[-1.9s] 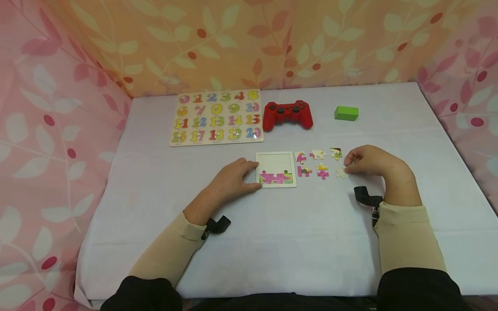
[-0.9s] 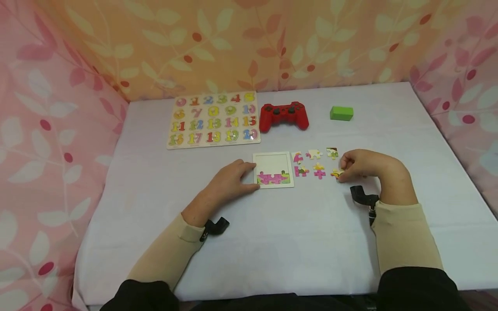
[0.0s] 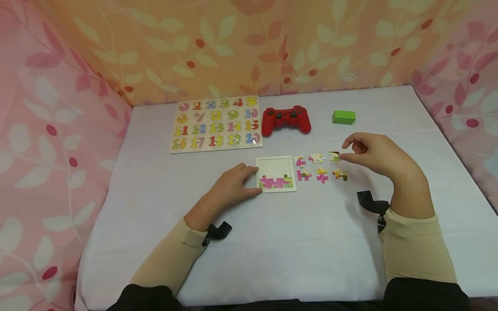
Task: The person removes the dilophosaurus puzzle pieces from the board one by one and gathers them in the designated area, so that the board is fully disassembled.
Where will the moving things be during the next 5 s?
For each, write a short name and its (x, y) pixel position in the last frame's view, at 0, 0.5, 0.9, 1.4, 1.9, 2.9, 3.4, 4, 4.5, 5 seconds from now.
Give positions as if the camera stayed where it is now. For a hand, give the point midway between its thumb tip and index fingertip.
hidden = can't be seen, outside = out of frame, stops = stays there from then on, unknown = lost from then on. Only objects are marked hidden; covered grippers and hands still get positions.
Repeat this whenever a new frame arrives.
pink corner jigsaw piece: (266, 183) (266, 183) (266, 183) (266, 183) (265, 182) (264, 182) (281, 175) (306, 193) stops
right hand: (342, 155) (326, 148) (289, 159) (261, 182) (262, 185) (257, 184) (279, 182) (307, 190) (307, 192) (314, 169)

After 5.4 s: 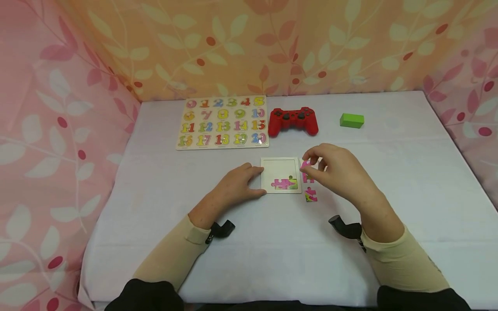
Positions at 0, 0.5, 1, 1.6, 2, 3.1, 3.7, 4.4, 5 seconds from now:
pink edge jigsaw piece: (281, 184) (279, 185) (279, 183) (283, 183) (289, 176) (333, 195) (334, 196) hidden hidden
right hand: (303, 167) (276, 188) (274, 183) (279, 186) (287, 179) (334, 194) (330, 186) (294, 187) (293, 187)

